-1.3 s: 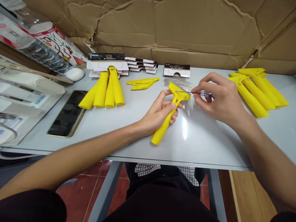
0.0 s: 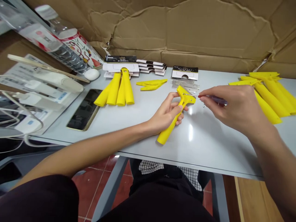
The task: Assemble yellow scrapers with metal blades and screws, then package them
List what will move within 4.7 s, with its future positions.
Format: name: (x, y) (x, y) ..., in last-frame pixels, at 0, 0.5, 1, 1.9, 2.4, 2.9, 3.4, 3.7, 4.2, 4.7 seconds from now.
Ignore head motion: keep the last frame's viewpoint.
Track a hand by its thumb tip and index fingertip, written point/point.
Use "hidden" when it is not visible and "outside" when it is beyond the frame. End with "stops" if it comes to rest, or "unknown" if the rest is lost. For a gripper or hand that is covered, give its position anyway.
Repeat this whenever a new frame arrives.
small screwdriver with clear and red handle: (207, 97) (206, 99) (208, 101) (205, 96) (207, 97) (219, 98) (219, 97) (220, 97) (214, 97) (210, 95)
left hand: (186, 105)/(184, 98) (186, 105)/(184, 99) (189, 110)/(186, 104) (186, 111)/(184, 107) (184, 110)/(183, 106) (175, 104)/(172, 102) (116, 106)/(114, 103) (132, 106)/(131, 101) (191, 110)/(185, 95) (185, 108)/(182, 86)
right hand: (205, 98)/(200, 100) (204, 99)/(199, 101) (205, 102)/(202, 104) (201, 99)/(198, 103) (202, 99)/(199, 101) (217, 97)/(211, 99) (220, 99)/(214, 99) (222, 97)/(216, 98) (214, 101)/(209, 100) (210, 98)/(202, 97)

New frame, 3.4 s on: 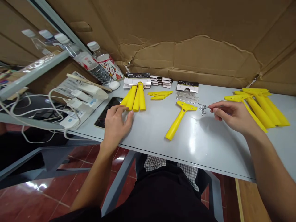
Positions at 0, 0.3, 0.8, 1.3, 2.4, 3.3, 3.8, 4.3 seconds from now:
small screwdriver with clear and red handle: (212, 109) (213, 108) (208, 109) (203, 107) (200, 104) (198, 104) (199, 107) (222, 111)
left hand: (131, 112)/(129, 109) (145, 112)/(144, 109) (190, 118)/(186, 105) (186, 116)/(183, 98) (188, 117)/(188, 108) (184, 117)/(188, 110) (185, 116)/(187, 108) (184, 110)/(184, 106)
right hand: (213, 110)/(208, 110) (214, 109)/(210, 109) (208, 111)/(205, 110) (204, 109)/(198, 108) (199, 106)/(195, 107) (197, 106)/(192, 107) (198, 108)/(194, 107) (221, 110)/(219, 108)

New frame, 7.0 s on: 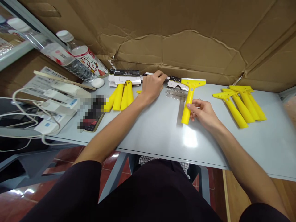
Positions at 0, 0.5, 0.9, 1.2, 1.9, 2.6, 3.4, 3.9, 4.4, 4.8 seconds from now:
yellow scraper: (190, 99) (193, 98) (194, 96) (194, 95) (205, 90) (206, 89) (200, 94) (195, 100) (183, 112) (177, 118)
black and white packaging card: (155, 76) (174, 102) (176, 101) (176, 99) (177, 110) (179, 111) (178, 110) (180, 112) (181, 115) (177, 110)
left hand: (162, 80)/(168, 79) (175, 114)/(180, 114) (168, 100)/(165, 88) (172, 106)/(168, 92) (175, 117)/(176, 113) (178, 121)/(179, 114) (180, 118)/(179, 109) (182, 123)/(178, 116) (182, 120)/(177, 117) (178, 115)/(173, 92)
right hand: (184, 105)/(186, 107) (189, 100)/(190, 102) (189, 101)/(190, 101) (190, 100)/(191, 101) (199, 92)/(199, 96) (197, 94)/(198, 96) (181, 106)/(185, 104) (206, 90)/(209, 91) (192, 98)/(193, 100) (188, 102)/(188, 105)

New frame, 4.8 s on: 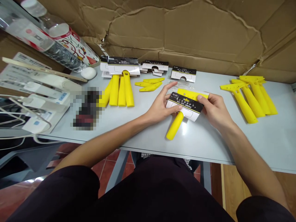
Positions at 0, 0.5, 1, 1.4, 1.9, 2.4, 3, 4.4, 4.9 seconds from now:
yellow scraper: (182, 113) (176, 115) (177, 117) (177, 119) (179, 113) (180, 119) (181, 119) (181, 119) (175, 116)
black and white packaging card: (185, 106) (180, 100) (179, 100) (179, 102) (178, 94) (179, 101) (182, 103) (182, 103) (180, 101)
left hand: (184, 111)/(178, 84) (183, 105)/(173, 89) (182, 106)/(173, 93) (180, 107)/(176, 97) (179, 99)/(175, 89) (179, 103)/(177, 93) (170, 114)/(172, 102) (179, 119)/(175, 105) (176, 116)/(180, 110)
right hand: (196, 96)/(195, 100) (192, 101)/(192, 95) (187, 109)/(192, 94) (186, 109)/(190, 98) (193, 101)/(202, 90) (178, 132)/(176, 121) (192, 130)/(193, 115) (189, 127)/(197, 112) (188, 127)/(197, 113)

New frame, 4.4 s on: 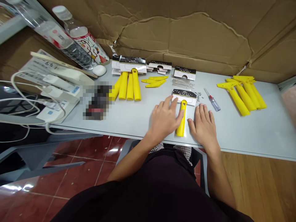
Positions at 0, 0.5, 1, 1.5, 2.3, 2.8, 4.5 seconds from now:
yellow scraper: (183, 112) (177, 109) (130, 67) (131, 74) (132, 77) stops
black and white packaging card: (184, 97) (182, 95) (128, 49) (134, 61) (137, 62) stops
yellow scraper: (236, 98) (236, 98) (236, 98) (236, 98) (236, 98) (236, 98) (184, 106)
left hand: (182, 110)/(177, 99) (178, 109)/(182, 104) (142, 66)/(136, 57) (138, 74)/(137, 65) (154, 72)/(155, 68) (178, 101)/(179, 100) (192, 204)/(202, 213)
right hand: (189, 119)/(197, 106) (189, 119)/(197, 107) (189, 119)/(197, 107) (189, 120)/(196, 107) (189, 119)/(196, 107) (188, 120)/(195, 108) (185, 111)/(183, 108)

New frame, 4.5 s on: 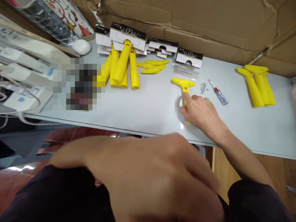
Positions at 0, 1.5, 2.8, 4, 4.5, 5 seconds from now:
yellow scraper: (186, 97) (186, 98) (187, 99) (183, 110) stops
metal scraper blade: hidden hidden (186, 73) (189, 81) stops
left hand: outside (169, 79)/(168, 84) (178, 81)/(178, 76) (181, 85)/(180, 81) stops
right hand: (187, 104)/(185, 100) (222, 76)/(218, 80) (200, 74)/(196, 77) (198, 84)/(197, 87) (198, 84)/(197, 87) (196, 86)/(194, 85)

